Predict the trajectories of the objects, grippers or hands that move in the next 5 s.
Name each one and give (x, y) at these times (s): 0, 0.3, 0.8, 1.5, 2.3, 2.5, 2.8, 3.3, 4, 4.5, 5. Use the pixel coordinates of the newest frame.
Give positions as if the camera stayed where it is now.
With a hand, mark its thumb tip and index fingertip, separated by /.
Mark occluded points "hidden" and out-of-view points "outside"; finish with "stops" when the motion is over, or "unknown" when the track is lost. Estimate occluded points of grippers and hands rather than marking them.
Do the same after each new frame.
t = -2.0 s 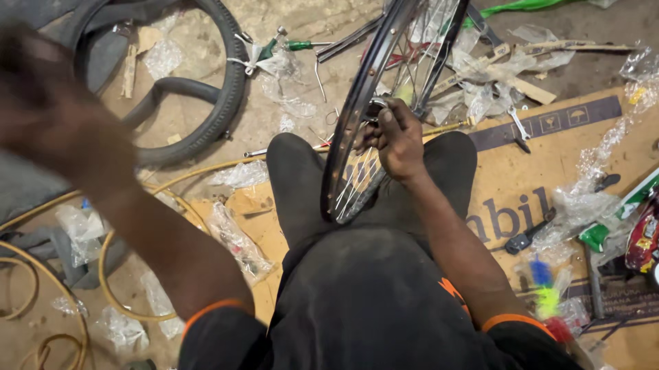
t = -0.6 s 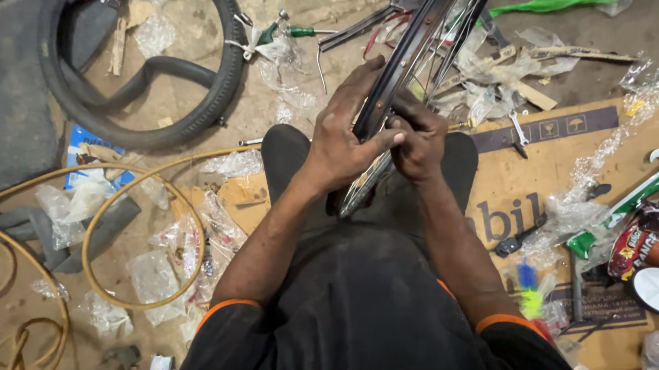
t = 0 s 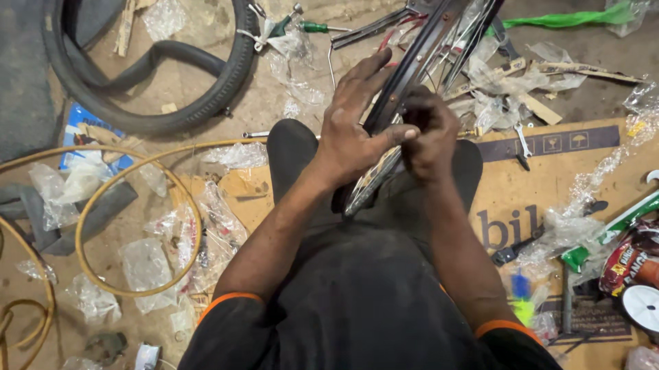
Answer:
black spoked bicycle wheel: (414, 82) (424, 78) (421, 75) (424, 72) (436, 79) (435, 84) (424, 80) (425, 79) (432, 80) (424, 77) (425, 77)
left hand: (413, 131)/(391, 61) (393, 103)/(401, 73) (408, 130)/(404, 63) (419, 130)/(408, 67) (428, 152)/(421, 75) (428, 153)/(417, 76) (417, 148)/(403, 75) (424, 152)/(407, 73) (412, 159)/(400, 97) (422, 143)/(406, 69) (419, 142)/(391, 66)
right hand: (402, 123)/(406, 100) (399, 128)/(404, 114) (416, 110)/(417, 94) (410, 119)/(410, 111) (424, 118)/(418, 107) (426, 130)/(431, 120) (403, 128)/(420, 97) (388, 132)/(394, 106) (430, 107)/(434, 91) (408, 118)/(415, 108) (402, 124)/(408, 104)

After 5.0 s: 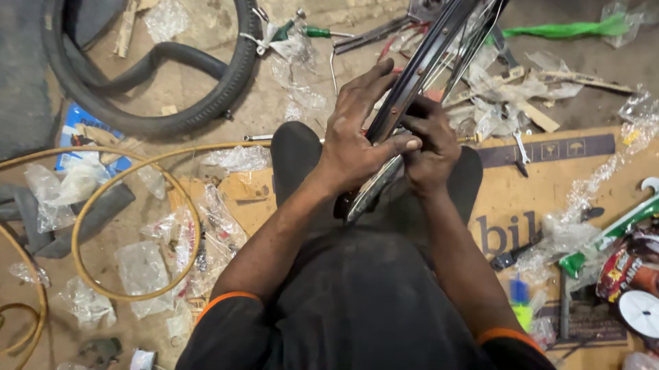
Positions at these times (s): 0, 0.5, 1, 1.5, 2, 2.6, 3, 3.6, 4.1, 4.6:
black spoked bicycle wheel: (422, 84) (425, 84) (424, 84) (426, 82) (429, 89) (432, 92) (438, 94) (441, 87) (429, 91) (430, 94)
left hand: (416, 147)/(390, 73) (418, 151)/(392, 80) (421, 152)/(392, 83) (414, 152)/(398, 84) (407, 175)/(392, 116) (430, 157)/(417, 89) (434, 166)/(420, 90) (430, 160)/(416, 90) (408, 119)/(413, 85) (398, 123)/(404, 93)
right hand: (400, 129)/(406, 110) (409, 127)/(413, 112) (409, 133)/(415, 115) (406, 130)/(411, 102) (419, 136)/(424, 124) (416, 137)/(420, 127) (391, 139)/(404, 128) (417, 141)/(423, 127) (413, 132)/(426, 116) (418, 145)/(416, 131)

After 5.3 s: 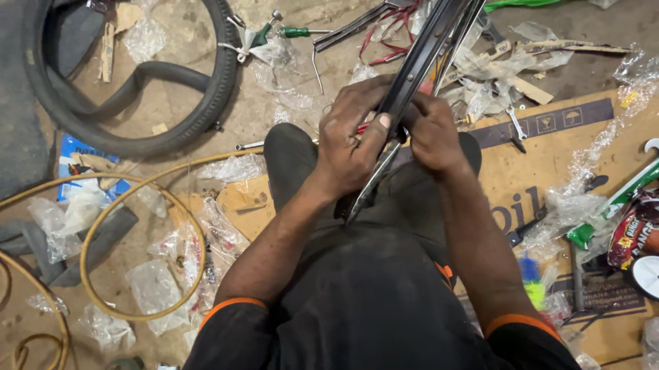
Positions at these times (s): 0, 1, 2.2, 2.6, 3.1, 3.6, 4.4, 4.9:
left hand: (382, 115)/(387, 86) (377, 134)/(371, 90) (369, 104)/(369, 81) (364, 106)/(364, 86) (366, 99)/(359, 100) (369, 104)/(361, 106) (372, 107)/(363, 88) (372, 113)/(365, 108)
right hand: (403, 107)/(392, 108) (391, 116)/(388, 105) (374, 123)/(374, 105) (382, 110)/(384, 95) (380, 109)/(378, 82) (376, 100)/(363, 91) (382, 116)/(386, 97) (384, 120)/(375, 102)

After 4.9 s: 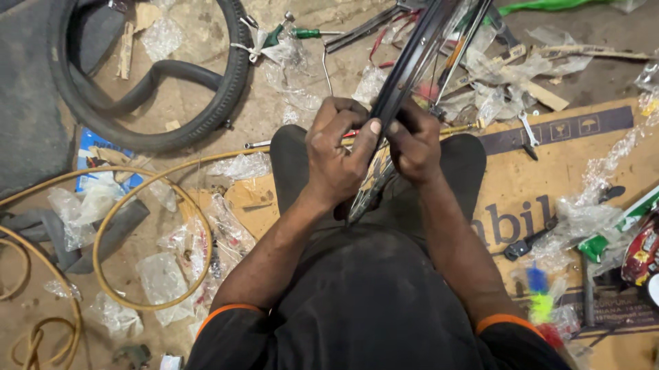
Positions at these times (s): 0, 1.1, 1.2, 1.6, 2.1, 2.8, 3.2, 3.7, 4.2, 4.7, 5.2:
black spoked bicycle wheel: (410, 84) (399, 86) (398, 86) (399, 84) (396, 83) (402, 83) (403, 83) (410, 86) (403, 80) (417, 87) (411, 93)
small metal spoke wrench: hidden hidden hidden hidden (399, 109) (391, 108) (390, 115) (390, 122) (390, 117) (400, 129) hidden
left hand: (372, 122)/(365, 117) (361, 115)/(357, 96) (361, 116)/(358, 97) (362, 118)/(358, 95) (361, 127)/(351, 90) (392, 140)/(367, 83) (390, 134)/(362, 101) (386, 138)/(372, 115) (383, 134)/(372, 116) (392, 147)/(379, 126) (406, 122)/(383, 69)
right hand: (387, 128)/(379, 110) (372, 133)/(375, 125) (374, 129)/(380, 121) (369, 133)/(379, 124) (404, 111)/(409, 100) (397, 115)/(388, 102) (395, 125)/(396, 113) (381, 129)/(379, 106) (389, 131)/(400, 119) (406, 123)/(400, 100) (400, 131)/(406, 127)

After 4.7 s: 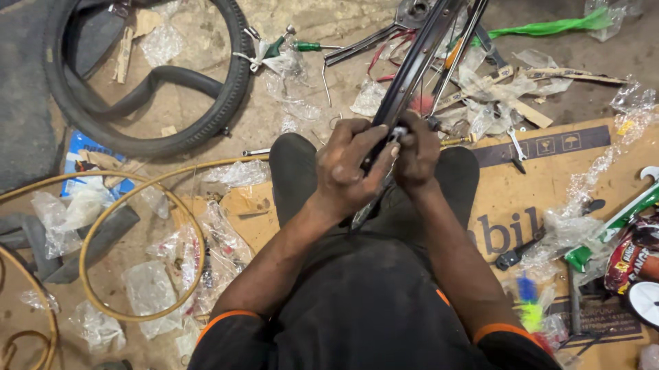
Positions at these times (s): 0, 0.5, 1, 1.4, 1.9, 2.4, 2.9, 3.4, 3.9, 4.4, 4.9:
black spoked bicycle wheel: (417, 92) (412, 98) (429, 99) (427, 94) (420, 88) (418, 90) (419, 93) (413, 92) (414, 91) (421, 89) (419, 81)
small metal spoke wrench: (398, 134) hidden hidden hidden hidden (376, 131) hidden hidden hidden (422, 128) (397, 141)
left hand: (394, 148)/(383, 128) (407, 125)/(388, 73) (394, 140)/(398, 114) (392, 136)/(391, 111) (375, 134)/(370, 114) (365, 131)/(359, 115) (359, 137)/(354, 152) (364, 139)/(360, 128) (371, 140)/(362, 146) (381, 140)/(383, 122) (364, 148)/(365, 132)
right hand: (404, 128)/(399, 107) (400, 135)/(405, 132) (411, 139)/(416, 128) (402, 143)/(405, 129) (387, 134)/(382, 122) (382, 134)/(375, 120) (367, 151)/(375, 121) (371, 151)/(377, 131) (389, 132)/(390, 126) (421, 134)/(425, 127) (400, 148)/(395, 137)

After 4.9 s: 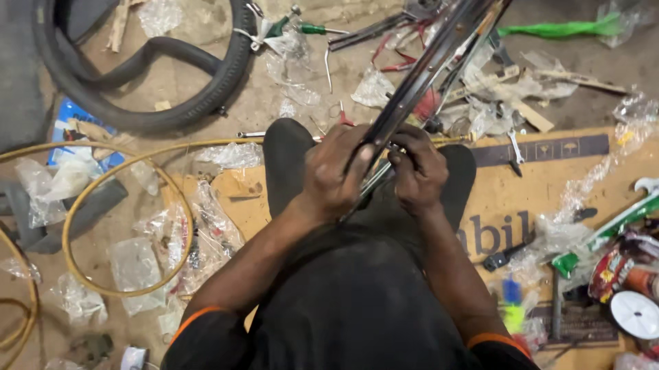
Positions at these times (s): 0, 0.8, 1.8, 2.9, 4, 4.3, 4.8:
black spoked bicycle wheel: (424, 90) (418, 94) (402, 104) (411, 104) (401, 105) (402, 101) (410, 103)
small metal spoke wrench: (396, 148) hidden (374, 144) (368, 149) (366, 154) (365, 156) (379, 149)
left hand: (364, 153)/(366, 137) (369, 142)/(372, 124) (356, 104)/(368, 94) (359, 142)/(366, 123) (374, 98)/(373, 85) (354, 135)/(354, 129) (363, 144)/(367, 128)
right hand: (398, 155)/(395, 144) (380, 164)/(388, 152) (377, 149)/(379, 135) (364, 154)/(372, 143) (361, 140)/(357, 126) (368, 159)/(374, 146) (374, 159)/(381, 146)

